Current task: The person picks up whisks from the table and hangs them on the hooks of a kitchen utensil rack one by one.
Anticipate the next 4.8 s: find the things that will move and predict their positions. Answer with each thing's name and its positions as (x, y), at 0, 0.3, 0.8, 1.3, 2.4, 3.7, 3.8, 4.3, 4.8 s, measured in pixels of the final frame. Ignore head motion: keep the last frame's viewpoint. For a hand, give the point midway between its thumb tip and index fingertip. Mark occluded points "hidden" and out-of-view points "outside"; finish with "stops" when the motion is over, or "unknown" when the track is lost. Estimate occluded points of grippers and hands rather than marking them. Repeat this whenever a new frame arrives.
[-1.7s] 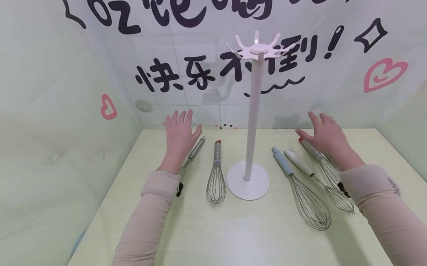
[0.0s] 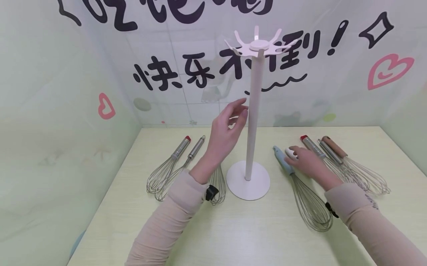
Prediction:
blue-handled whisk: (298, 185) (297, 184) (293, 186) (292, 182) (298, 151) (303, 110) (302, 109) (301, 106) (294, 103)
left hand: (240, 106) (242, 99) (247, 94) (247, 80) (253, 68) (233, 47) stops
right hand: (280, 153) (280, 158) (276, 162) (277, 157) (286, 124) (298, 89) (297, 89) (295, 87) (289, 85)

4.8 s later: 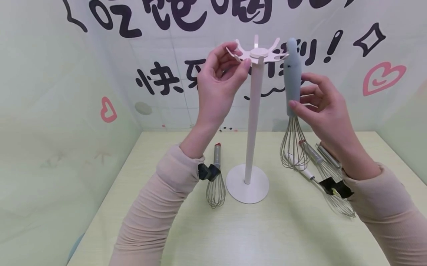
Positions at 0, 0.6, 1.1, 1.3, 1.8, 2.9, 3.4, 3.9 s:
blue-handled whisk: (293, 106) (294, 104) (287, 108) (283, 110) (276, 109) (273, 108) stops
right hand: (288, 90) (288, 88) (280, 93) (275, 97) (267, 103) (266, 106) (268, 106) (270, 105)

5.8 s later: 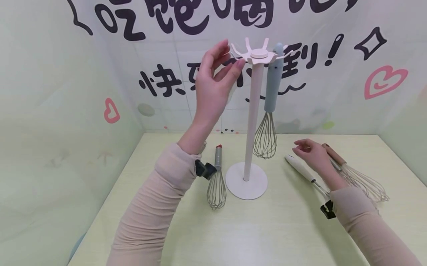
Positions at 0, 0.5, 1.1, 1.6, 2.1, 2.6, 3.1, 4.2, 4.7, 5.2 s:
white-handled whisk: (318, 185) (318, 185) (318, 185) (316, 183) (316, 182) (314, 175) (307, 164) (311, 123) (309, 112) (305, 105)
right hand: (287, 146) (291, 155) (292, 163) (293, 167) (293, 167) (292, 158) (290, 143) (305, 100) (306, 87) (303, 78)

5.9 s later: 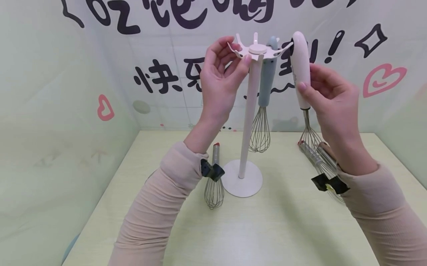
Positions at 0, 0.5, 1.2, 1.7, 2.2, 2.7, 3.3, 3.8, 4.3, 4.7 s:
white-handled whisk: (304, 102) (300, 102) (283, 105) (277, 106) (276, 106) (278, 104) stops
right hand: (295, 75) (291, 77) (276, 84) (272, 85) (272, 85) (279, 86) (296, 98) (301, 106) (307, 121) (310, 132)

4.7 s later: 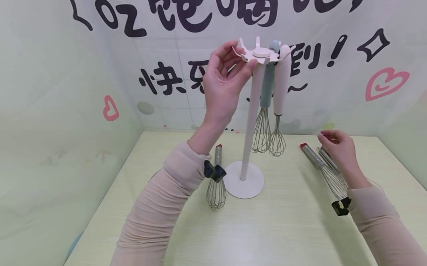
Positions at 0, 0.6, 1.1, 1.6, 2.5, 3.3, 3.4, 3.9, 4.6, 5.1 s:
right hand: (312, 134) (313, 145) (315, 152) (315, 155) (311, 156) (308, 163) (309, 163) (311, 162) (311, 154) (308, 150)

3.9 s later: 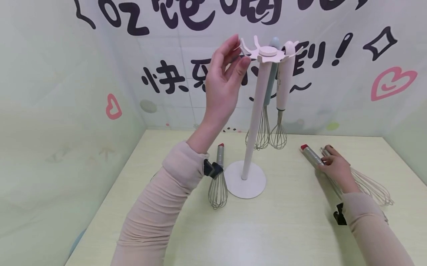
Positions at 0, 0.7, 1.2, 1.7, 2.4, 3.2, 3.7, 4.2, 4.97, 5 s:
steel whisk with red tip: (328, 173) (328, 168) (326, 163) (323, 159) (319, 148) (318, 130) (317, 123) (318, 115) (320, 105) (320, 105)
left hand: (237, 49) (240, 46) (242, 47) (243, 48) (245, 48) (249, 50) stops
right hand: (314, 163) (315, 155) (312, 151) (309, 145) (306, 134) (308, 117) (308, 111) (309, 104) (312, 95) (312, 95)

